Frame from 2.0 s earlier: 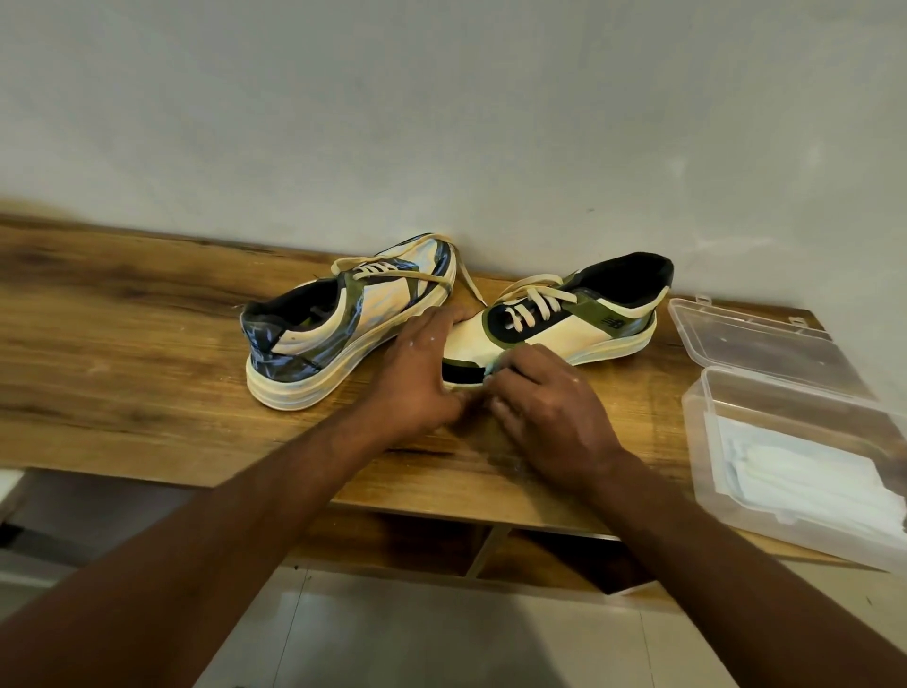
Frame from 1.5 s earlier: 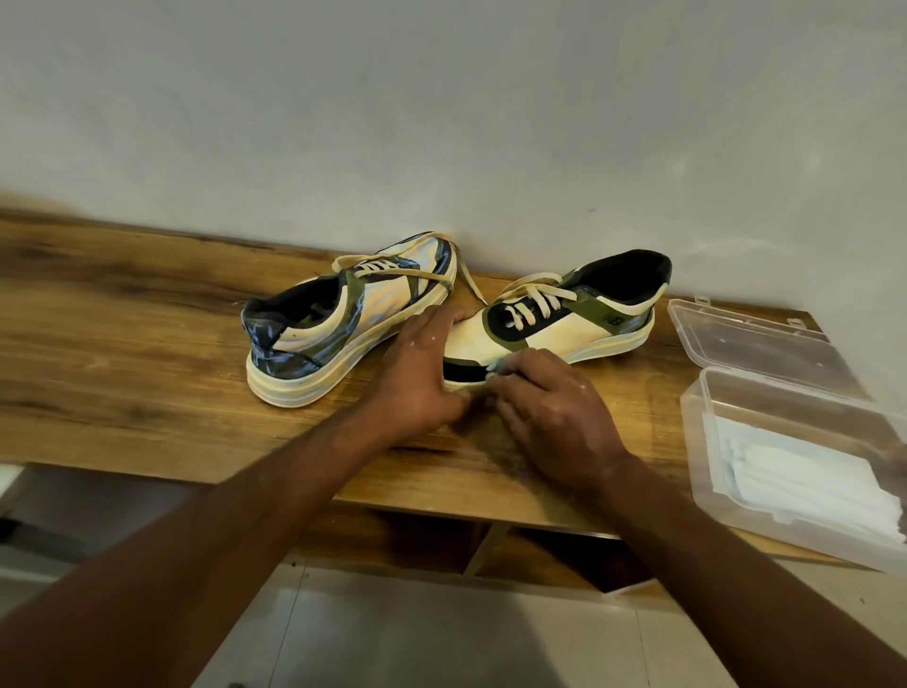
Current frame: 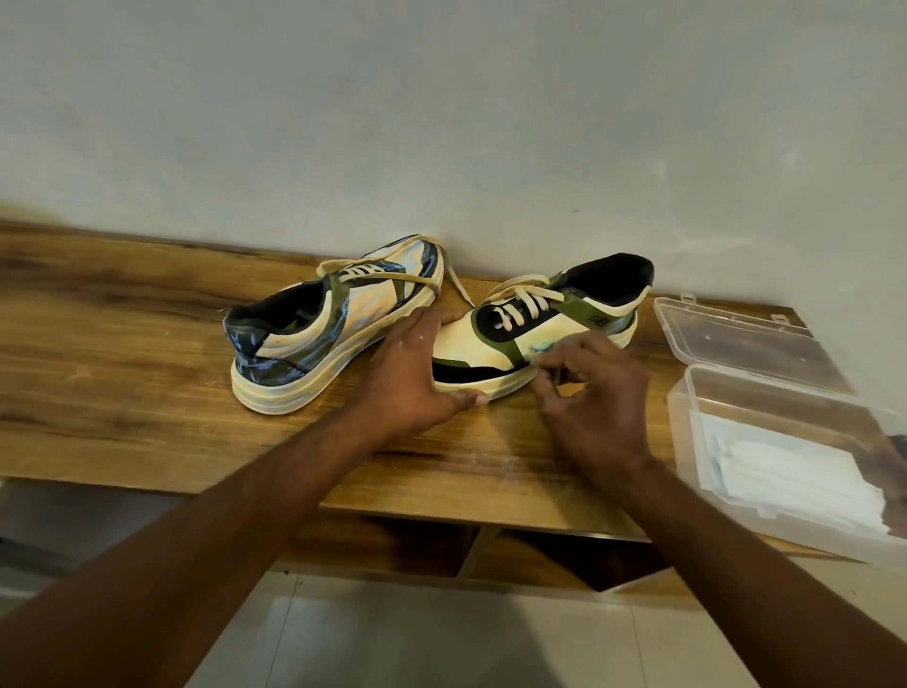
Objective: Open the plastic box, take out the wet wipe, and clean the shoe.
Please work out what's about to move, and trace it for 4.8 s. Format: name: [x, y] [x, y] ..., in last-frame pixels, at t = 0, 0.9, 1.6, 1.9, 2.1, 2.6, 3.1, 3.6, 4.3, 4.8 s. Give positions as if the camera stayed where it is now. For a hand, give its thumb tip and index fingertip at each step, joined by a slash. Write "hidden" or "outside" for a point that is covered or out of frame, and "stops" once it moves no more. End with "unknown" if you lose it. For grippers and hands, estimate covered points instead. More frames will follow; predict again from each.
cream and green sneaker with black trim: [539, 328] [541, 329] [530, 345] [524, 347] [520, 346] [508, 350] [505, 344] [510, 343] [517, 345] [519, 346]
crumpled blue-stained wet wipe: [541, 352] [573, 353] [616, 364] [613, 364] [616, 365] [636, 360] [635, 343] [631, 342] [638, 334] [601, 348]
left hand: [486, 397]/[460, 312] [501, 413]/[468, 310] [497, 415]/[470, 299] [532, 407]/[473, 290] [522, 405]/[468, 320] [524, 417]/[462, 326] [516, 404]/[464, 321] [523, 411]/[456, 339] [507, 421]/[480, 323] [515, 423]/[480, 319]
right hand: [538, 374]/[537, 359] [572, 365]/[573, 350] [613, 371]/[618, 357] [607, 371]/[616, 358] [612, 368]/[619, 356] [631, 364]/[645, 349] [627, 338]/[644, 312] [614, 334]/[636, 316] [621, 328]/[643, 311] [597, 352]/[608, 328]

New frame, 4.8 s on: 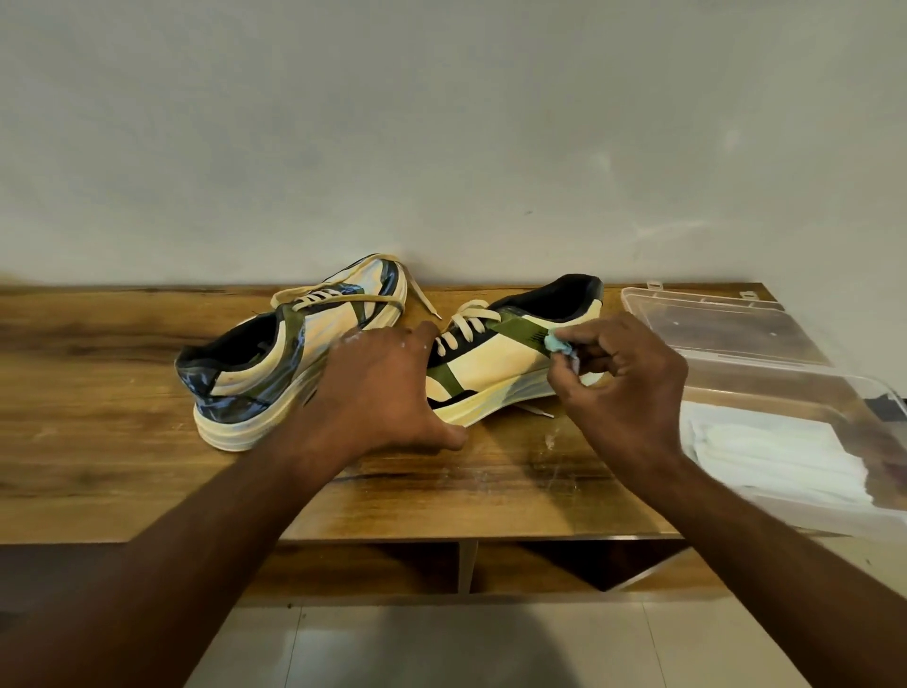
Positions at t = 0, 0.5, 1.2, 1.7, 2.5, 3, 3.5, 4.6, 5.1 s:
cream and green sneaker with black trim: [479, 355] [471, 350] [468, 344] [458, 340] [463, 359] [455, 358] [446, 366] [462, 374] [463, 372]
crumpled blue-stained wet wipe: [560, 348] [555, 344] [551, 331] [536, 326] [540, 366] [542, 364] [575, 348] [603, 368] [592, 371]
left hand: [481, 433]/[441, 332] [480, 429]/[441, 334] [476, 422]/[428, 341] [467, 421]/[422, 342] [481, 428]/[425, 319] [503, 401]/[472, 288] [467, 428]/[468, 308] [475, 438]/[503, 320] [479, 437]/[503, 319]
right hand: [556, 352]/[563, 327] [550, 356]/[555, 337] [548, 341]/[549, 321] [530, 336]/[531, 319] [529, 379]/[533, 361] [534, 373]/[537, 355] [566, 354]/[576, 333] [595, 376]/[605, 359] [586, 375]/[600, 363]

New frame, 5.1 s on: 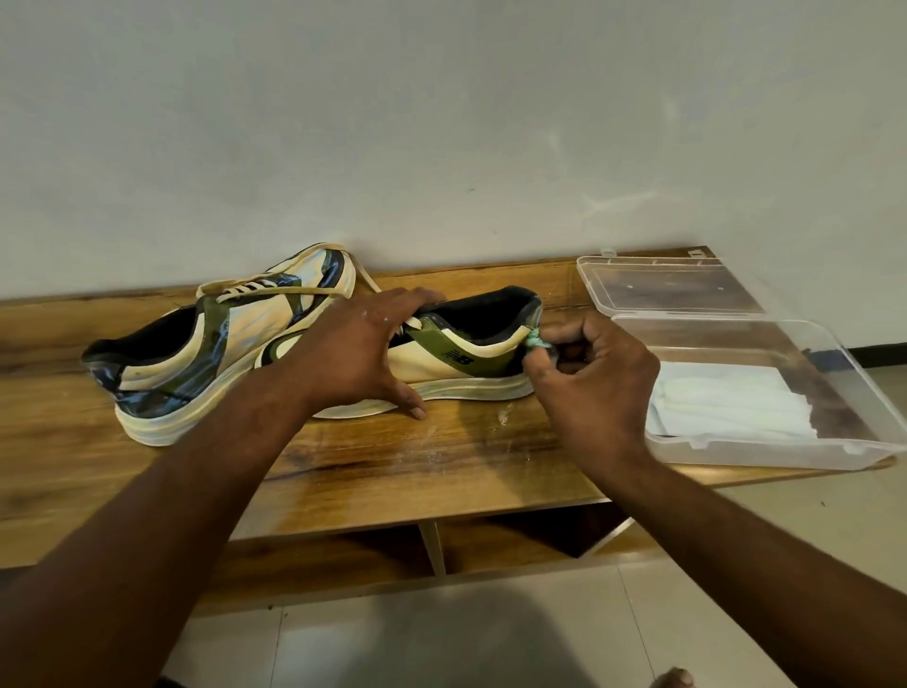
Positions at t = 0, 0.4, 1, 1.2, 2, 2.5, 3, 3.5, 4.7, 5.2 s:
cream and green sneaker with black trim: [411, 355] [408, 354] [408, 355] [407, 354] [415, 362] [453, 356] [475, 331] [473, 331] [478, 330] [471, 326]
crumpled blue-stained wet wipe: [537, 342] [509, 369] [545, 338] [521, 365] [543, 350] [589, 356] [551, 385] [554, 364] [547, 349] [495, 387]
left hand: [432, 419]/[448, 298] [426, 419]/[444, 301] [427, 419]/[445, 303] [429, 419]/[447, 301] [427, 425]/[457, 310] [441, 408]/[485, 300] [444, 347]/[453, 255] [552, 446]/[434, 303] [551, 437]/[442, 311] [536, 411]/[441, 309]
right hand: [532, 347]/[544, 333] [506, 379]/[514, 365] [538, 349]/[545, 334] [511, 371]/[521, 354] [535, 357]/[554, 348] [580, 357]/[598, 353] [546, 392]/[555, 377] [555, 371]/[564, 353] [554, 362]/[560, 347] [507, 405]/[510, 395]

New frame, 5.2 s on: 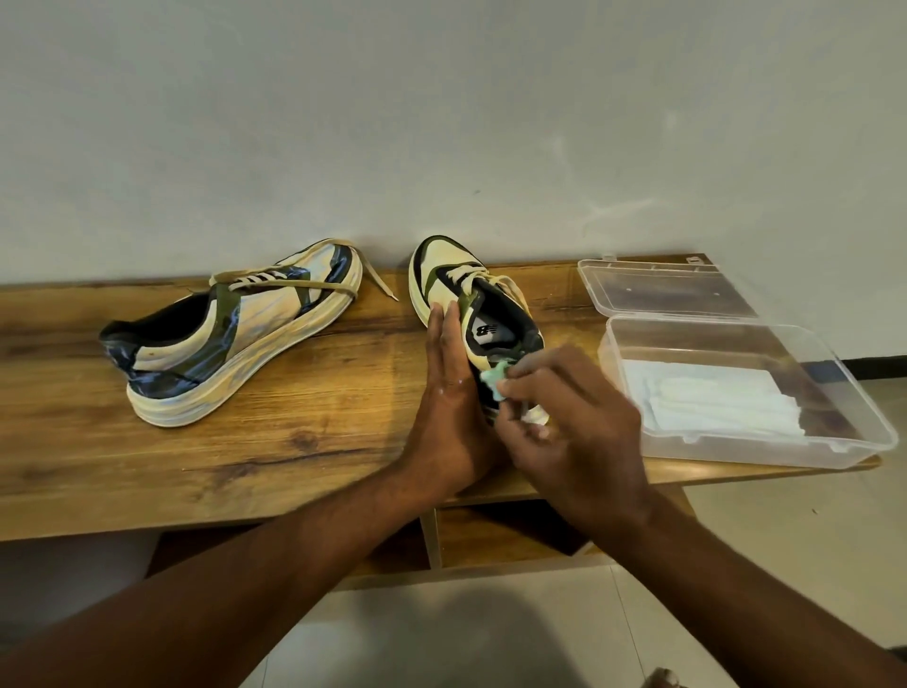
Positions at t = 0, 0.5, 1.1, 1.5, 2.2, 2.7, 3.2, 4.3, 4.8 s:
crumpled blue-stained wet wipe: [496, 377] [507, 361] [511, 365] [531, 330] [514, 352] [549, 375] [509, 383] [511, 378] [544, 403]
left hand: [534, 403]/[446, 304] [539, 402]/[451, 303] [533, 406]/[458, 302] [555, 420]/[459, 306] [545, 416]/[457, 301] [546, 432]/[456, 299] [529, 439]/[455, 298] [535, 442]/[458, 296] [516, 436]/[460, 295]
right hand: [508, 395]/[510, 385] [505, 381]/[506, 375] [511, 382]/[519, 384] [531, 355]/[533, 347] [518, 379]/[518, 367] [556, 391]/[552, 374] [528, 405]/[524, 389] [534, 398]/[527, 383] [544, 423]/[545, 393]

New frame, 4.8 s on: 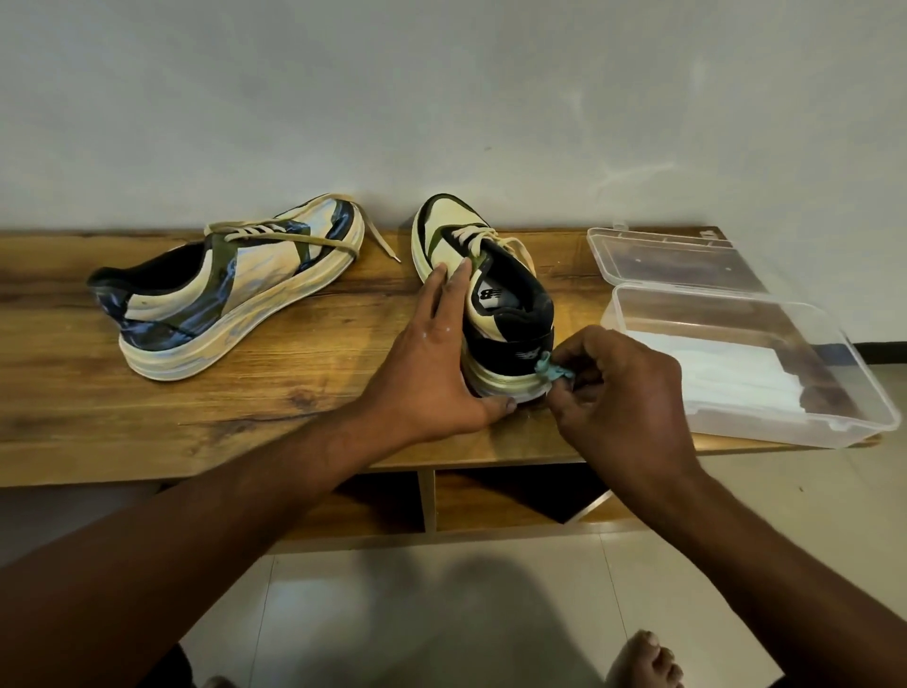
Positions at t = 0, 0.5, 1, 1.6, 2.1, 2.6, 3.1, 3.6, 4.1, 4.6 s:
cream and green sneaker with black trim: [485, 289] [483, 288] [505, 296] [493, 293] [495, 298] [482, 296] [464, 293] [447, 286] stops
crumpled blue-stained wet wipe: [550, 369] [539, 380] [497, 326] [478, 319] [520, 317] [461, 342] [418, 352] [491, 293] [396, 334] [447, 301]
left hand: [519, 401]/[467, 254] [541, 355]/[471, 266] [497, 358]/[470, 265] [494, 363]/[461, 266] [509, 401]/[460, 288] [456, 379]/[425, 296] [404, 364]/[398, 299] [386, 343]/[387, 286] [389, 320]/[379, 281] [390, 326]/[370, 279]
right hand: [549, 389]/[551, 358] [538, 383]/[531, 369] [511, 335]/[514, 313] [493, 336]/[489, 311] [526, 330]/[526, 308] [473, 358]/[470, 336] [432, 378]/[427, 358] [491, 311]/[495, 288] [404, 355]/[398, 333] [455, 322]/[452, 295]

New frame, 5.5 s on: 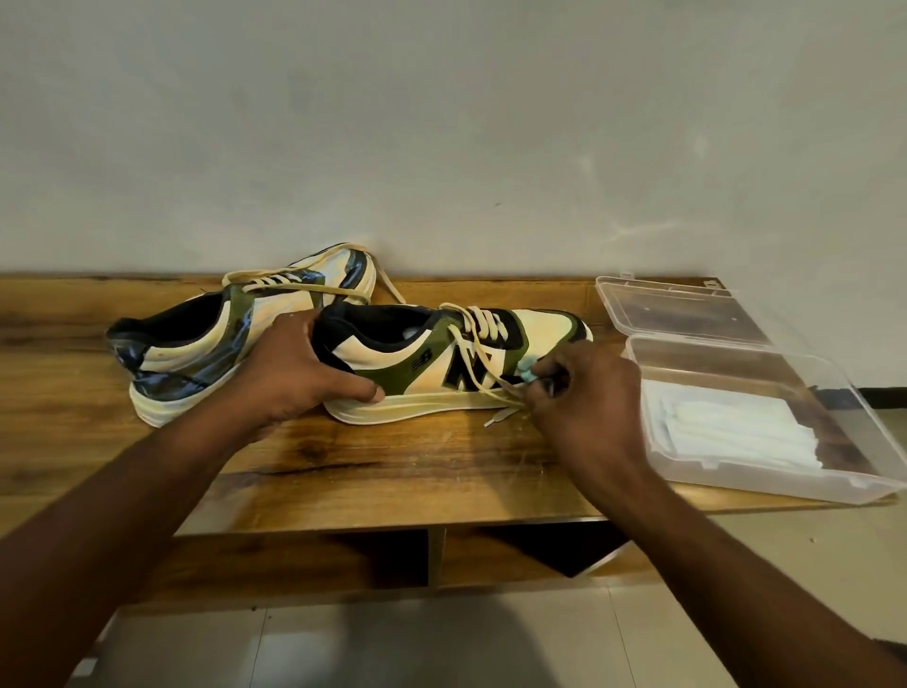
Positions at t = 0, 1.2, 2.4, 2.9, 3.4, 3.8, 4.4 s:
cream and green sneaker with black trim: [451, 360] [464, 339] [458, 316] stops
crumpled blue-stained wet wipe: [530, 370] [481, 339] [383, 371] [436, 328] [476, 309] [478, 303] [533, 281]
left hand: [381, 399]/[370, 336] [408, 364]/[391, 344] [401, 333]/[386, 337] [409, 325]/[383, 331] [399, 322]/[377, 330] stops
right hand: [532, 384]/[526, 374] [485, 360]/[487, 325] [394, 383]/[384, 361] [438, 347]/[437, 328] [480, 326]/[480, 305] [487, 317]/[485, 298] [539, 298]/[538, 286]

